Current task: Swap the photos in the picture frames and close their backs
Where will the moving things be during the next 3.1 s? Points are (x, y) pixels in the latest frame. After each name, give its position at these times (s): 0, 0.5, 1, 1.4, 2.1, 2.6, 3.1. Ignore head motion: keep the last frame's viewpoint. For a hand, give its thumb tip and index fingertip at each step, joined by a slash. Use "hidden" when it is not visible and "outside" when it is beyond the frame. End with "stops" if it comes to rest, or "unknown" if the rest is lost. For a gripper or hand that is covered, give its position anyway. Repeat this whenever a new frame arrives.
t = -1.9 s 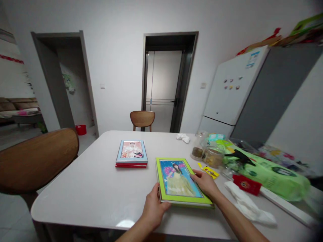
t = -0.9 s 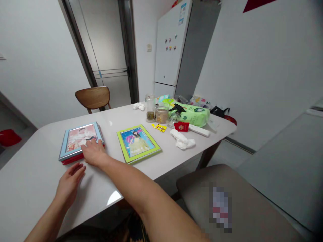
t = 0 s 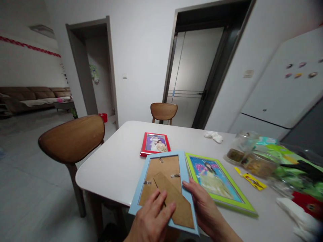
light blue picture frame: (165, 187) (161, 192) stops
brown backing board with stand: (165, 185) (160, 190) (159, 192) (159, 191) stops
left hand: (163, 220)/(175, 204) (170, 232)/(175, 219) (147, 196)/(147, 177) (142, 191)/(145, 175) stops
right hand: (183, 180)/(172, 170) (180, 194)/(180, 180) (177, 189)/(173, 182) (173, 188)/(169, 180) (151, 191)/(148, 189) (153, 173)/(153, 172) (158, 174)/(156, 169)

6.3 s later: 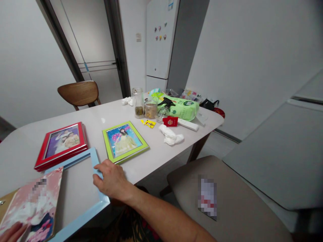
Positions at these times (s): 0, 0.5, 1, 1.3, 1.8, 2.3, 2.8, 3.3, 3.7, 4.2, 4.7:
light blue picture frame: (76, 194) (71, 194) (62, 208) (39, 214) stops
brown backing board with stand: (5, 205) (5, 205) (5, 205) (5, 205) (5, 205) (5, 205) (5, 205) (5, 205) (5, 205) outside outside
pink wedding photo with cream back: hidden hidden hidden (56, 192) (70, 194) (71, 193) (68, 195) (65, 196) stops
right hand: (95, 176)/(94, 168) (93, 178)/(93, 173) (63, 189)/(63, 181) (70, 178)/(71, 167) (80, 177)/(79, 166) (82, 179)/(88, 173) (83, 181)/(88, 175) (74, 192)/(73, 180) (46, 201)/(46, 191) (42, 208)/(47, 199) (8, 230)/(19, 209)

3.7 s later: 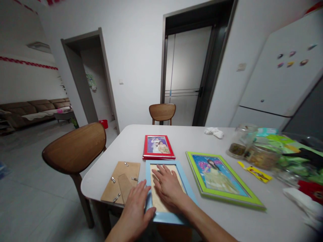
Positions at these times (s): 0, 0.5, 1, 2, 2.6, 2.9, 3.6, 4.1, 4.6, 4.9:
brown backing board with stand: (123, 183) (125, 184) (151, 180) (164, 183) (164, 183) (166, 184) (166, 184) (164, 189) stops
left hand: (149, 208)/(150, 187) (108, 204)/(117, 188) (136, 200)/(144, 188) (165, 224)/(163, 206) (162, 222)/(161, 207) (161, 223)/(161, 207) (159, 222)/(161, 207) (159, 226)/(160, 207) (160, 229)/(161, 211) (160, 229)/(160, 211)
right hand: (156, 181)/(153, 173) (153, 183)/(153, 179) (166, 187)/(159, 177) (177, 198)/(174, 187) (174, 204)/(167, 194) (178, 179)/(176, 183) (178, 180)/(175, 181) (179, 182)/(177, 183) (179, 182)/(176, 183) (165, 184)/(161, 184)

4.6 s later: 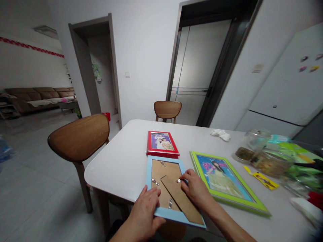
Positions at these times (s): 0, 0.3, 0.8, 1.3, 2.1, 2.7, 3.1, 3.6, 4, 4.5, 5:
light blue picture frame: (169, 186) (169, 187) (168, 185) (168, 186) (171, 182) (226, 170) (224, 176) (228, 177) stops
pink wedding photo with cream back: hidden hidden hidden hidden hidden (223, 168) (223, 175) (227, 176) stops
red picture frame: (163, 143) (163, 143) (163, 143) (163, 143) (163, 143) (163, 143) (163, 143) (165, 146) (172, 162) (168, 193) (167, 193)
purple wedding photo with cream back: (163, 142) (163, 142) (163, 142) (163, 142) (163, 142) (163, 142) (163, 142) (165, 145) (170, 162) hidden hidden
left hand: (162, 223)/(163, 206) (162, 223)/(163, 206) (163, 224)/(164, 201) (161, 224)/(164, 201) (172, 220)/(177, 206) (211, 189)/(210, 175) (188, 176)/(186, 161) (161, 160)/(164, 156) (165, 171)/(160, 155) (152, 197)/(148, 173) (147, 195)/(146, 174)
right hand: (183, 180)/(180, 180) (169, 181)/(164, 180) (155, 181)/(153, 184) (162, 162)/(163, 164) (194, 172)/(189, 171) (243, 171)/(239, 165) (244, 174)/(240, 169) (180, 164)/(176, 162) (174, 173)/(171, 160) (166, 216)/(152, 199) (178, 189)/(172, 183)

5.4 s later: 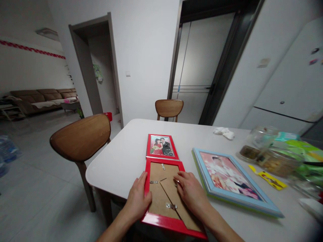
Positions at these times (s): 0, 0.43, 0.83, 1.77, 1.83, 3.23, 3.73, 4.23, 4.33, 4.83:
brown backing board with stand: (168, 191) (166, 189) (167, 189) (167, 189) (167, 189) (151, 183) (122, 178) stops
purple wedding photo with cream back: hidden hidden hidden hidden hidden (175, 189) (169, 191) (167, 183) (163, 179) (139, 186)
left hand: (148, 191)/(147, 172) (148, 192)/(148, 172) (148, 191)/(149, 171) (148, 191)/(147, 172) (148, 191)/(147, 172) (137, 174)/(137, 172) (113, 170)/(112, 164) (186, 217)/(186, 188) (170, 205)/(174, 182) (120, 199)/(118, 185)
right hand: (176, 181)/(172, 180) (154, 175)/(154, 180) (164, 168)/(161, 165) (181, 212)/(173, 191) (182, 211)/(174, 192) (174, 197)/(171, 183) (190, 189)/(189, 174) (184, 181)/(189, 165) (183, 181)/(189, 166) (188, 191)/(186, 181)

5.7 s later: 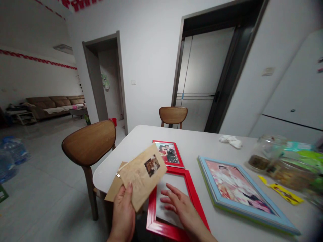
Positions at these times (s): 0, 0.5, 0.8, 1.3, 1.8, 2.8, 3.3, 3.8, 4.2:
red picture frame: (173, 200) (173, 200) (173, 200) (173, 200) (173, 200) (173, 200) (173, 200) (173, 200) (193, 196)
brown backing board with stand: (116, 188) (116, 188) (116, 188) (116, 188) (116, 188) (138, 185) (174, 198) (171, 190) (176, 190)
purple wedding photo with cream back: (142, 175) (180, 201) (176, 198) (179, 198) (176, 199) (177, 198) hidden hidden hidden
left hand: (133, 182)/(136, 175) (164, 227)/(160, 198) (165, 238)/(165, 206) (163, 237)/(167, 212) (164, 241)/(167, 216) (127, 203)/(132, 186) (176, 231)/(173, 204) (171, 232)/(168, 201) (168, 225)/(160, 214)
right hand: (169, 188)/(165, 183) (190, 189)/(182, 176) (187, 185)/(180, 174) (194, 184)/(187, 175) (185, 184)/(183, 182) (147, 205)/(142, 186) (193, 227)/(184, 209) (185, 216)/(176, 203) (182, 208)/(180, 206)

